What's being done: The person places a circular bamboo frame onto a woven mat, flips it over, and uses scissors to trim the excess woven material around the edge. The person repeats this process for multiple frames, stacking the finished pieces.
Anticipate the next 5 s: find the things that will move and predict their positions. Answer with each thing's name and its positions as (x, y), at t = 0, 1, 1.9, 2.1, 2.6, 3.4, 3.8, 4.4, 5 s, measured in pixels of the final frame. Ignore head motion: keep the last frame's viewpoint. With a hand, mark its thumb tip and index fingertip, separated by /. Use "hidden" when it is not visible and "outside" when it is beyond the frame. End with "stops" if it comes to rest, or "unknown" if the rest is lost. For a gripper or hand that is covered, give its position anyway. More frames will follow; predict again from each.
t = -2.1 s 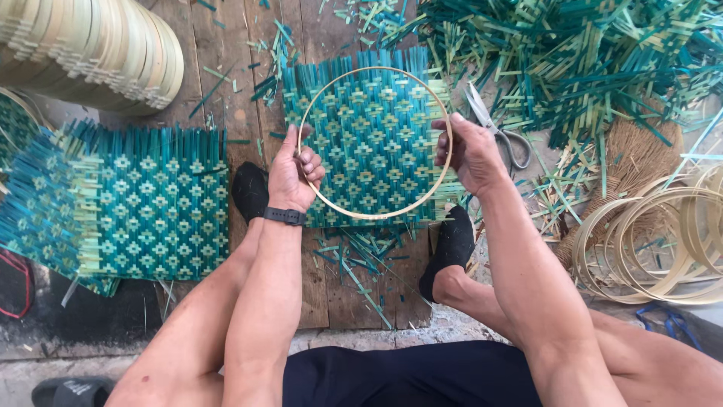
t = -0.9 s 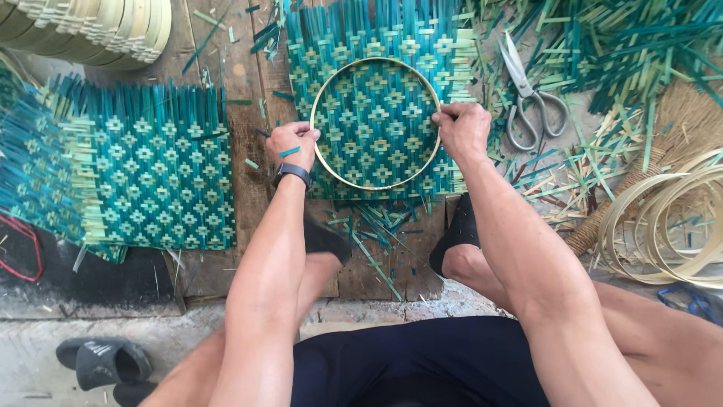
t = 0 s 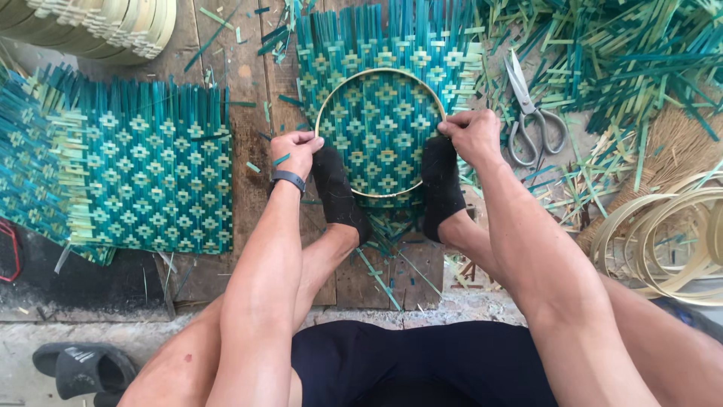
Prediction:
thin bamboo hoop: (381, 133) (390, 121) (387, 135) (390, 136) (388, 140) (394, 149) (378, 128) (399, 131) (409, 129)
teal patterned woven mat: (384, 115) (391, 113) (387, 131) (390, 137) (388, 140) (387, 154) (378, 128) (399, 129) (418, 134)
left hand: (322, 138)/(316, 131) (375, 65)/(374, 62) (369, 72)/(365, 77) (371, 73)/(364, 73) (340, 97)/(338, 104) (329, 134)/(330, 147) (307, 127)/(307, 132) (329, 124)/(326, 122) (308, 127)/(327, 136)
right hand: (442, 124)/(449, 118) (396, 75)/(392, 53) (415, 66)/(424, 75) (381, 61)/(385, 66) (353, 79)/(381, 72) (329, 105)/(363, 97) (433, 76)/(450, 55) (479, 170)/(491, 152) (531, 113)/(494, 124)

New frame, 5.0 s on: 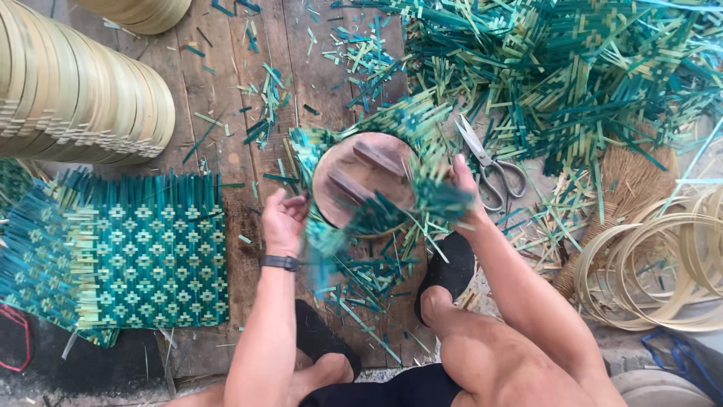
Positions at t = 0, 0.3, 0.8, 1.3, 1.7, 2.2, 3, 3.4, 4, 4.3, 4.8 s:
thin bamboo hoop: (364, 183) (369, 185) (378, 176) (380, 194) (375, 193) (376, 190) (375, 191) (371, 194) (372, 197) (372, 203) (370, 202)
round wooden mold with handles: (364, 182) (369, 185) (377, 176) (380, 193) (375, 193) (376, 190) (375, 191) (371, 194) (372, 197) (372, 203) (370, 202)
metal scissors: (486, 162) (486, 162) (486, 162) (486, 162) (479, 169) (459, 204) (447, 175) (451, 177) (436, 172) (435, 174) (430, 174)
left hand: (279, 191)/(297, 197) (304, 205)/(310, 204) (278, 197)/(268, 194) (369, 189)/(339, 189) (399, 197)/(369, 164) (394, 210)/(367, 164) (384, 215)/(375, 166) (371, 212)/(384, 172) (376, 213)/(394, 185) (374, 221)/(397, 198) (380, 234)/(392, 205)
right hand: (460, 159)/(434, 172) (416, 183)/(439, 152) (367, 214)/(378, 151) (431, 170)/(440, 151) (481, 200)/(497, 179) (453, 217)/(473, 206) (457, 184)/(469, 175) (455, 182)/(468, 164) (444, 179)/(458, 158) stops

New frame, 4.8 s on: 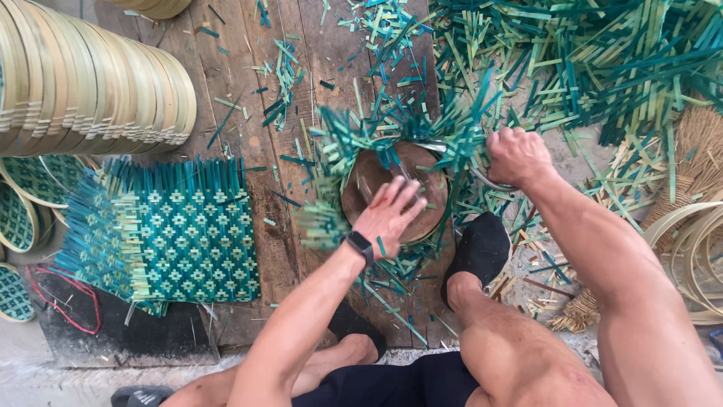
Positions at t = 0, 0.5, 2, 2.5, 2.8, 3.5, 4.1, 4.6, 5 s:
metal scissors: (465, 156) (461, 154) (432, 149) (432, 153) (433, 151) (436, 149) (413, 147) (599, 59) (500, 137)
left hand: (405, 226)/(417, 195) (418, 202)/(390, 173) (398, 224)/(384, 167) (384, 227)/(401, 173) (413, 223)/(371, 174) (400, 235)/(390, 175) (374, 238)/(403, 192) (402, 213)/(367, 169) (396, 158)/(393, 140)
right hand: (486, 163)/(496, 142) (473, 159)/(484, 136) (459, 169)/(479, 140) (456, 159)/(457, 142) (491, 162)/(492, 150) (465, 139)/(468, 136) (459, 157)/(463, 140) (592, 37)/(590, 59) (500, 180)/(526, 161)

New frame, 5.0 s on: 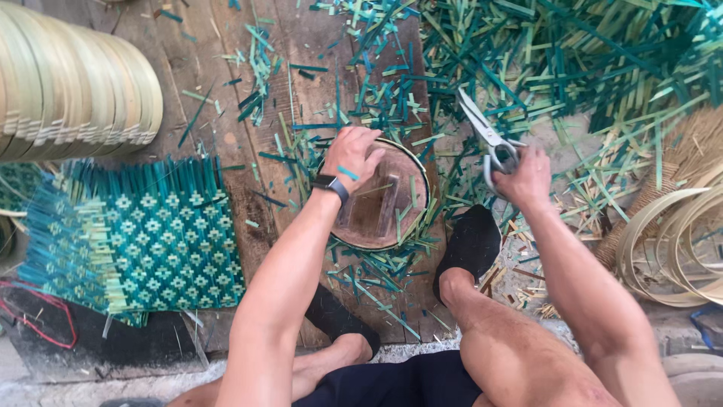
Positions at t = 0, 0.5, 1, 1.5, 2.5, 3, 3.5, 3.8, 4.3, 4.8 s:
thin bamboo hoop: (374, 193) (376, 193) (376, 187) (386, 178) (394, 157) (350, 157) (364, 156) outside hidden hidden
teal patterned woven mat: hidden hidden hidden hidden (374, 160) (350, 157) (364, 156) outside hidden hidden
round wooden mold with handles: (375, 194) (382, 190) (378, 185) (385, 179) (407, 166) (482, 183) (506, 168) (497, 185) (392, 187) (347, 180)
left hand: (381, 152)/(377, 133) (398, 150)/(397, 139) (331, 165)/(324, 159) (344, 204)/(336, 205) (357, 207)/(339, 193) (292, 177)/(297, 172) (334, 201)/(339, 204) (295, 107)/(309, 108) (347, 180)/(348, 174) (245, 237)/(203, 228)
right hand: (491, 169)/(517, 149) (421, 184)/(429, 186) (425, 200)/(435, 197) (440, 184)/(444, 178) (389, 184)/(420, 145) (500, 173)/(474, 144) (552, 176)/(514, 150) (542, 185)/(507, 169) (458, 171)/(435, 170) (427, 194)/(425, 191)

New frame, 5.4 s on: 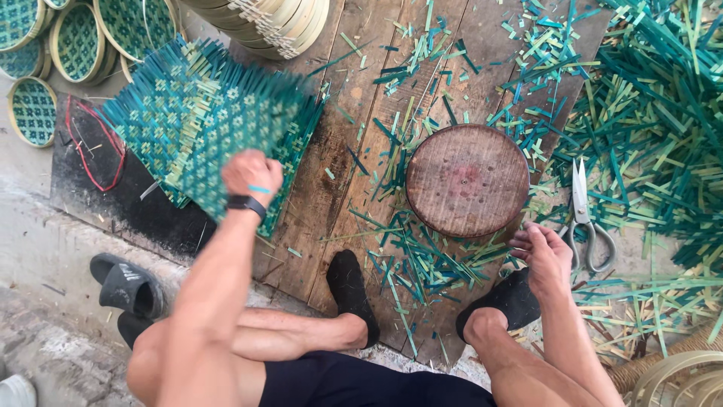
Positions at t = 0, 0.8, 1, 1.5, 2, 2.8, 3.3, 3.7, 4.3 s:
teal patterned woven mat: (249, 153) (517, 199) (513, 193) (506, 182) (507, 175) stops
thin bamboo hoop: hidden hidden hidden hidden hidden outside outside (624, 341) (562, 358)
left hand: (272, 160)/(264, 166) (453, 261)/(465, 242) (421, 178)/(403, 160) (416, 172)/(410, 168) (417, 162)/(413, 153) (397, 138)/(380, 124) (542, 154)/(551, 151) (559, 221)/(576, 221) (515, 191)/(495, 242)
right hand: (533, 228)/(527, 225) (574, 229)/(562, 224) (554, 224)/(548, 215) (634, 220)/(621, 217) outside outside (694, 387)/(704, 375) (648, 273)/(682, 250) (527, 265)/(523, 247)

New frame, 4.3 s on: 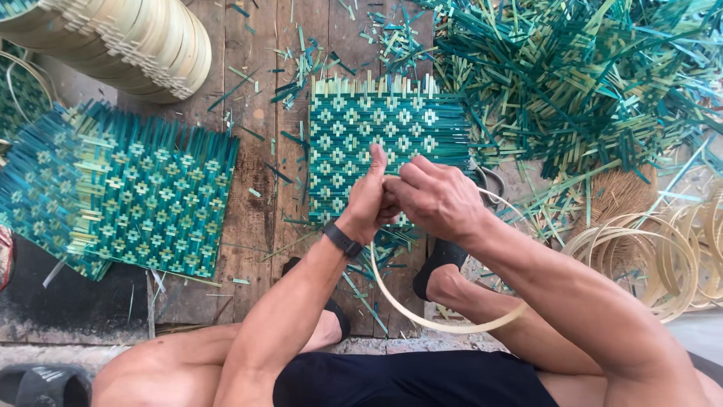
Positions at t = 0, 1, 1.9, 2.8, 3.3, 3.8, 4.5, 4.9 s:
thin bamboo hoop: (454, 258) (411, 203) (379, 115) (372, 158) (367, 161) (364, 160) (367, 165) (370, 173)
left hand: (373, 148)/(377, 195) (352, 134)/(339, 155) (287, 126)/(298, 149) (314, 159)/(310, 149) (314, 161)/(311, 157) (312, 162)/(309, 156) (314, 171)/(310, 166) (319, 178)/(314, 171)
right hand: (402, 198)/(392, 184) (449, 156)/(440, 144) (468, 145)/(448, 172) (423, 153)/(426, 143) (418, 157)/(423, 153) (413, 157)/(420, 152) (416, 160)/(423, 154) (412, 164)/(421, 152)

